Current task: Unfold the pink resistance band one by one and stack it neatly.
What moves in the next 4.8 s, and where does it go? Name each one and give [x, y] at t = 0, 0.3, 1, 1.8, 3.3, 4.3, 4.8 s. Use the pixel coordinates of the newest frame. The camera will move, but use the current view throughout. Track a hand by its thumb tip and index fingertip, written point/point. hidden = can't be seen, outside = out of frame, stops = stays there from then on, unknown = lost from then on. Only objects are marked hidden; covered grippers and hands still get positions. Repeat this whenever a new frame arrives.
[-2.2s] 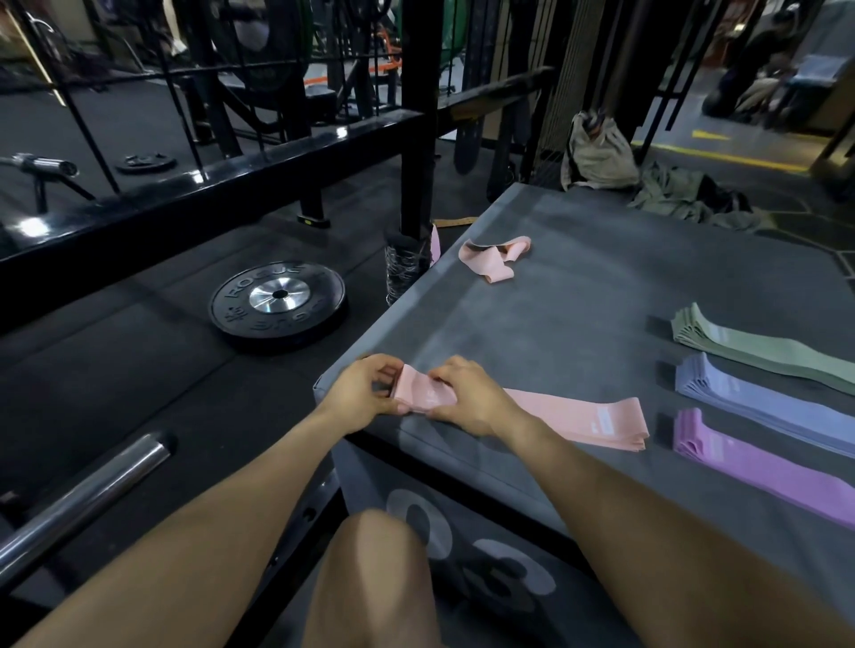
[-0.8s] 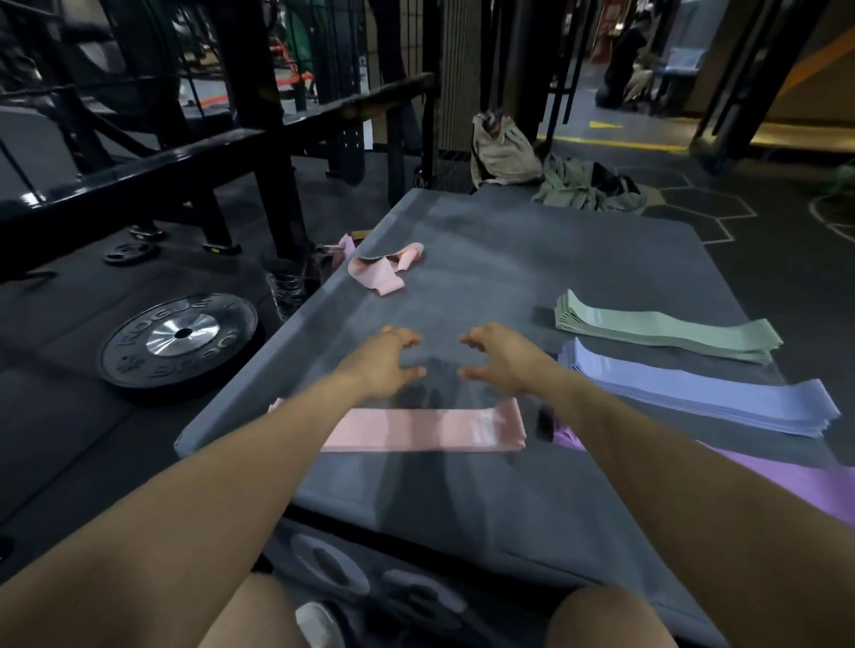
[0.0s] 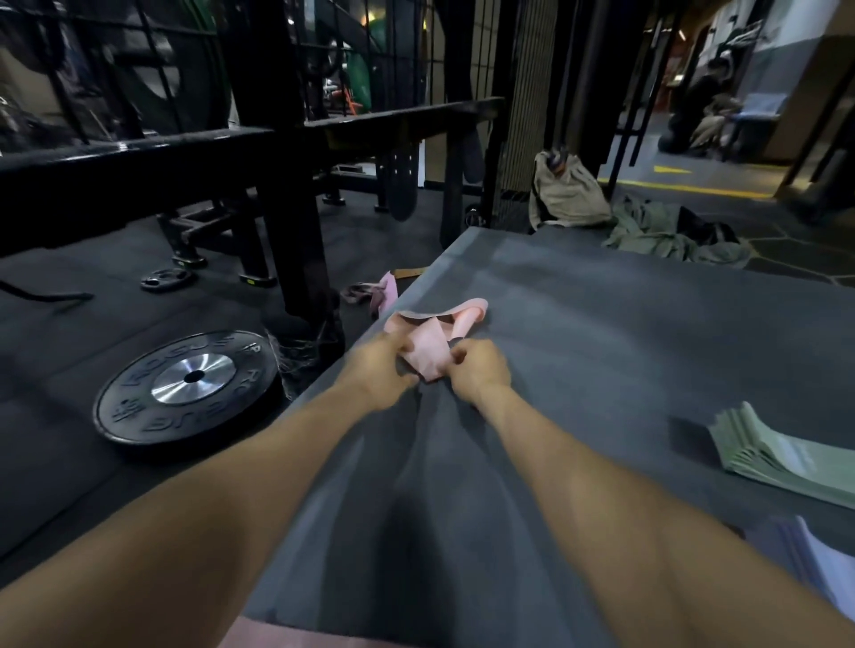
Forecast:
pink resistance band: [432, 334] [451, 332] [580, 361] [801, 167] [565, 521] outside outside
left hand: [417, 375]/[409, 340] [444, 373]/[439, 338] [601, 142]/[578, 163] unknown
right hand: [444, 365]/[446, 373] [451, 336]/[456, 353] outside unknown

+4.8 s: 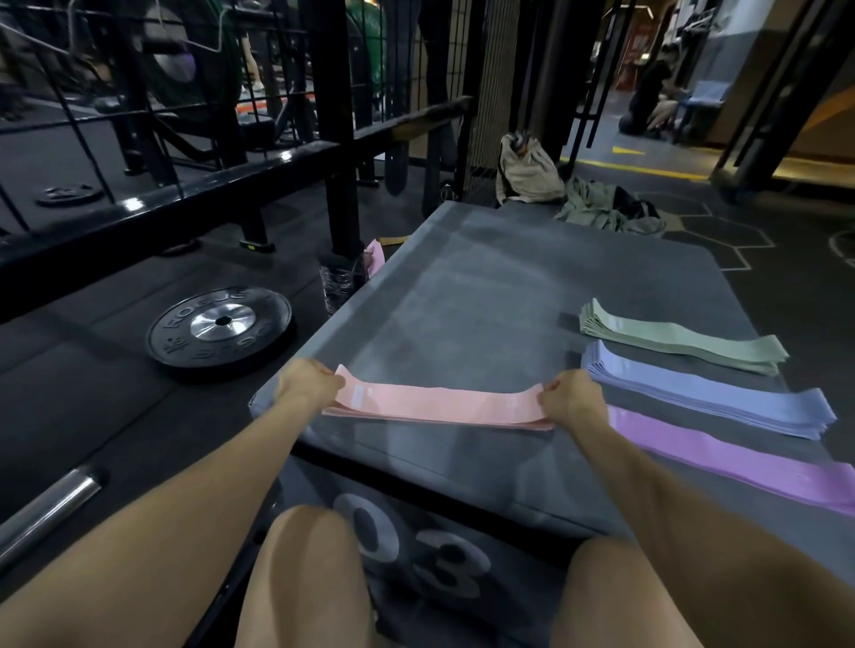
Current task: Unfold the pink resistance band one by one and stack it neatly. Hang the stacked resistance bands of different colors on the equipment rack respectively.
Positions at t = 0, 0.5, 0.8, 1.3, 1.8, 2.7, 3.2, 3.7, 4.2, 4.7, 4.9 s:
stack of pink resistance bands: [438, 421] [438, 421] [438, 421] [438, 421] [424, 403] [378, 390] [454, 403] [461, 408] [431, 394] stops
stack of purple resistance bands: [728, 460] [728, 460] [728, 460] [728, 460] [728, 460] [728, 460] [728, 460] [728, 460] [728, 460] [689, 446] [688, 446]
left hand: [337, 377]/[334, 376] [336, 385]/[334, 381] [335, 390]/[333, 382] [340, 396]/[316, 395] [339, 391]/[313, 395] [314, 336]/[297, 333] [469, 376]/[453, 376] [471, 393]/[466, 403] [510, 378]/[512, 367] [595, 406]/[566, 407] [577, 416]/[557, 409]
right hand: [550, 392]/[556, 393] [548, 391]/[554, 394] [550, 392]/[553, 388] [558, 400]/[559, 382] [437, 403]/[428, 398] [418, 392]/[408, 387] [490, 390]/[487, 388] [504, 411]/[488, 411] [575, 403]/[563, 395] [714, 452]/[692, 438] [718, 459]/[693, 449]

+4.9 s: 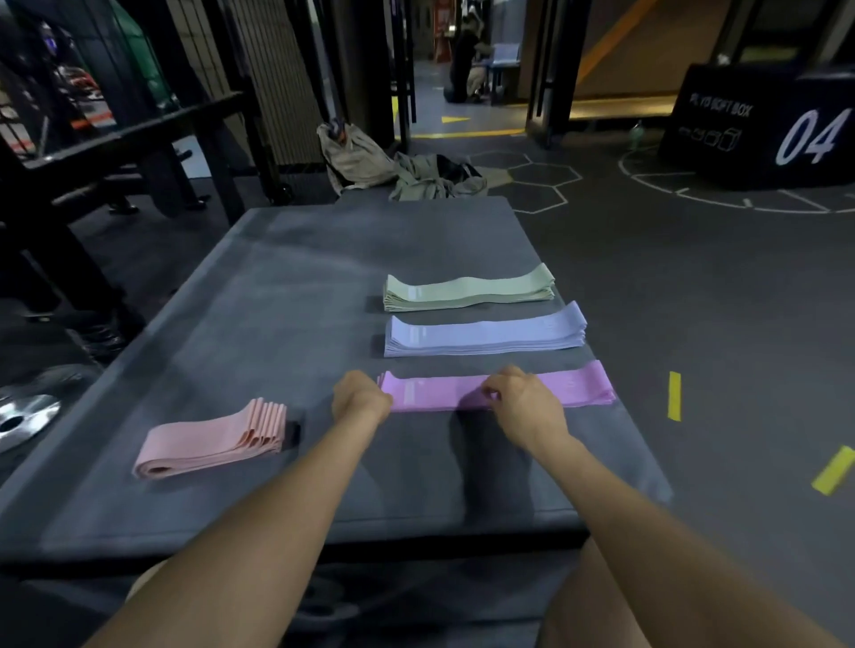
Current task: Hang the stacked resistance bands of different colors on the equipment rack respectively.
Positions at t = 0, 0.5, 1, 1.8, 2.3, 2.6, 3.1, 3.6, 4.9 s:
stack of purple resistance bands: [481, 391] [480, 392] [464, 394] [495, 397] [504, 395] [491, 393] stops
left hand: [381, 400]/[366, 399] [380, 407]/[372, 408] [373, 371]/[371, 371] [533, 379]/[527, 377] [507, 393]/[523, 380] [458, 326]/[459, 319] [394, 340]/[380, 348] [401, 341]/[390, 347] [505, 310]/[495, 313]
right hand: [502, 394]/[485, 392] [496, 398]/[482, 390] [492, 398]/[479, 386] [539, 374]/[536, 392] [546, 382]/[552, 393] [516, 330]/[515, 319] [503, 328]/[500, 332] [500, 329]/[498, 331] [501, 297]/[508, 310]

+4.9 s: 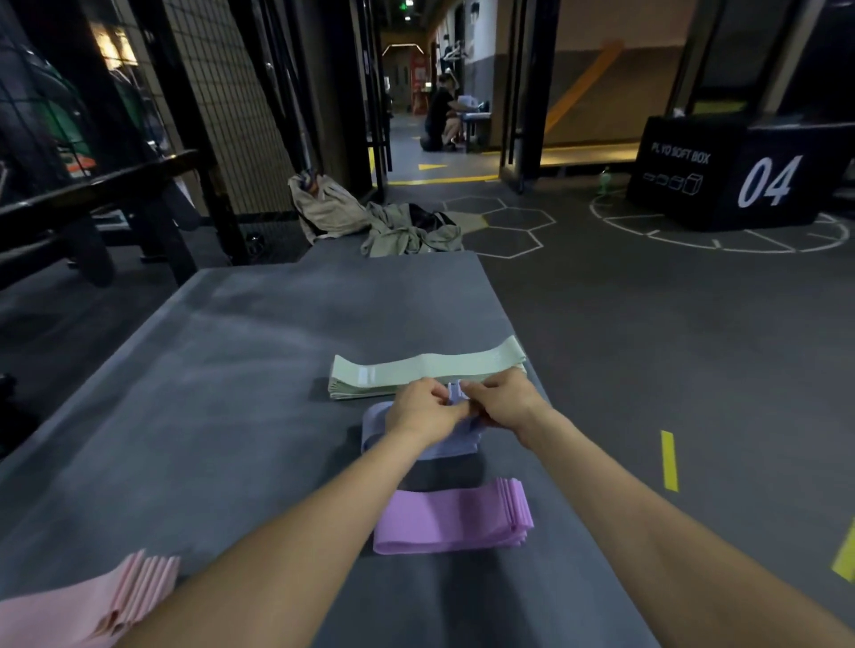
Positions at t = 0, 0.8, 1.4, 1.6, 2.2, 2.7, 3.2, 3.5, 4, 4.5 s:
stack of green resistance bands: [427, 369] [427, 369] [427, 369] [427, 369] [427, 369] [425, 373] [424, 373] [421, 371] [379, 367] [419, 356]
left hand: [467, 403]/[455, 408] [438, 427]/[451, 404] [415, 421]/[430, 403] [423, 416]/[432, 400] [377, 361]/[374, 349] [345, 370]/[330, 383] [351, 379]/[342, 378] [356, 368]/[348, 369] [319, 310]/[305, 312] [437, 322]/[422, 324]
right hand: [463, 386]/[470, 404] [477, 413]/[495, 421] [468, 413]/[495, 420] [460, 406]/[486, 415] [431, 361]/[437, 354] [437, 362]/[425, 360] [434, 366]/[424, 363] [433, 366]/[425, 360] [387, 340]/[388, 342] [418, 295]/[430, 317]

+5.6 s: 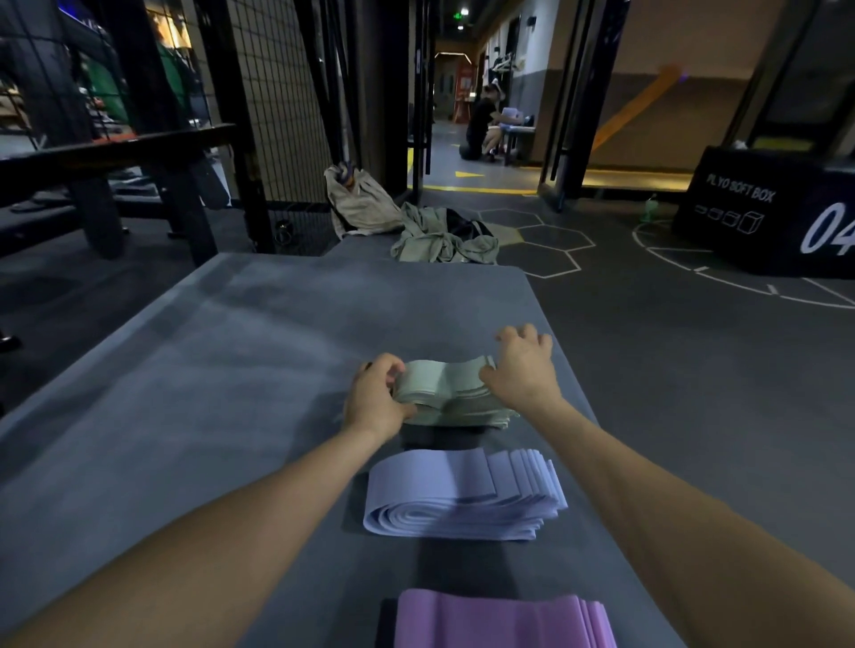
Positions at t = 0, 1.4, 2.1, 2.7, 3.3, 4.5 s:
stack of green resistance bands: [454, 391] [354, 249] hidden hidden hidden hidden
left hand: [411, 410]/[405, 375] [371, 253]/[344, 220] unknown
right hand: [487, 364]/[500, 340] [378, 234]/[369, 199] unknown

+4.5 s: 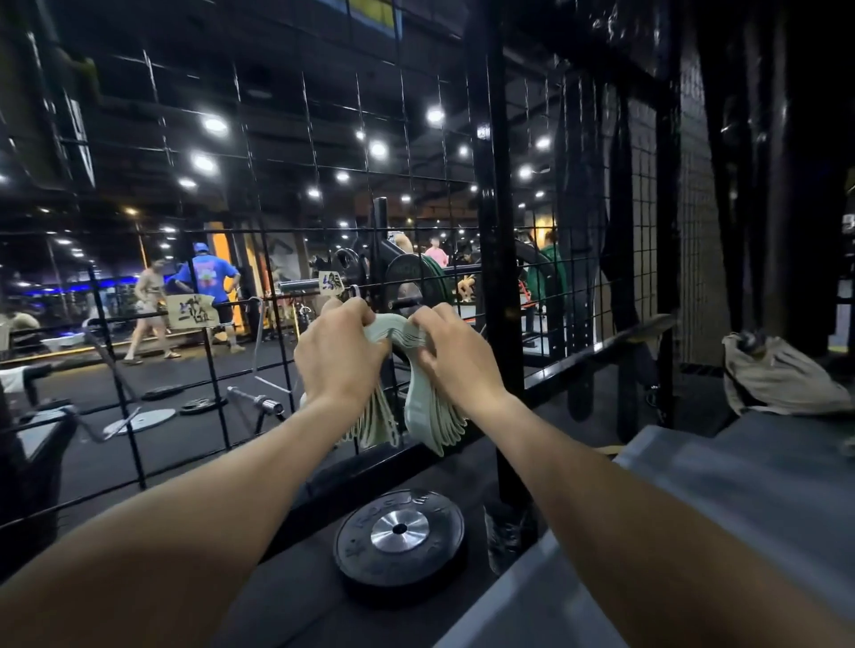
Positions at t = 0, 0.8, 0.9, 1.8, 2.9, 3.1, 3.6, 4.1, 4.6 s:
stack of green resistance bands: [399, 347] [382, 382] [381, 386] [382, 394] [378, 473] stops
left hand: [389, 332]/[373, 320] [390, 390]/[363, 355] [381, 406]/[358, 351] [396, 426]/[358, 362] outside outside outside outside outside
right hand: [418, 341]/[414, 327] [404, 384]/[414, 334] [399, 392]/[415, 349] [426, 412]/[428, 380] outside outside outside outside outside

